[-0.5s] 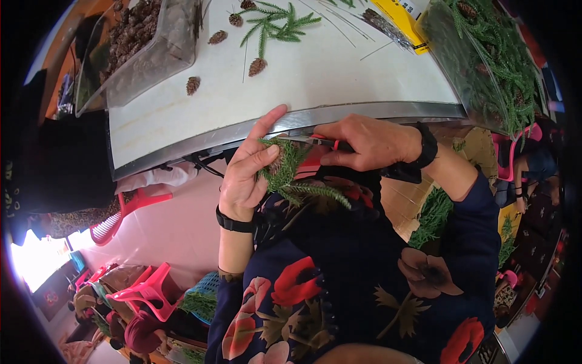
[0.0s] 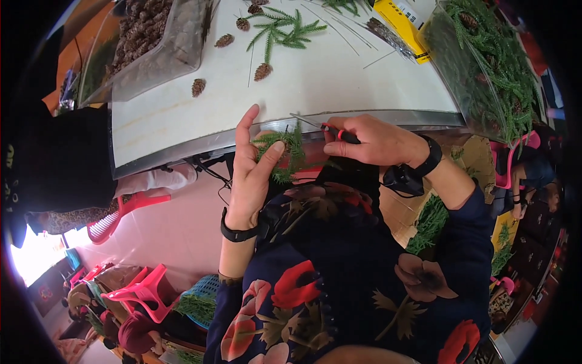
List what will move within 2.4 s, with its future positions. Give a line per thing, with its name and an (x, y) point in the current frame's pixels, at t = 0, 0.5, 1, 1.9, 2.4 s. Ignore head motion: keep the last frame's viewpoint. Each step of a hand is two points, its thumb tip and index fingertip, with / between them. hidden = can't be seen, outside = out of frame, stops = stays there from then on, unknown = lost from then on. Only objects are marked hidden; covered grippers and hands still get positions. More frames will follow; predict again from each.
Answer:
green artificial pine sprig with pine cone: (284, 153) (285, 157) (286, 172) (279, 145) (281, 144)
red and black scissors: (329, 129) (325, 137) (324, 147) (318, 133) (333, 111)
left hand: (282, 145)/(258, 108) (282, 148)/(263, 107) (276, 154)/(286, 113) (281, 142)/(243, 106) (283, 143)/(272, 116)
right hand: (328, 155)/(328, 143) (326, 156)/(330, 140) (329, 173)/(325, 157) (320, 155)/(327, 141) (328, 140)/(335, 122)

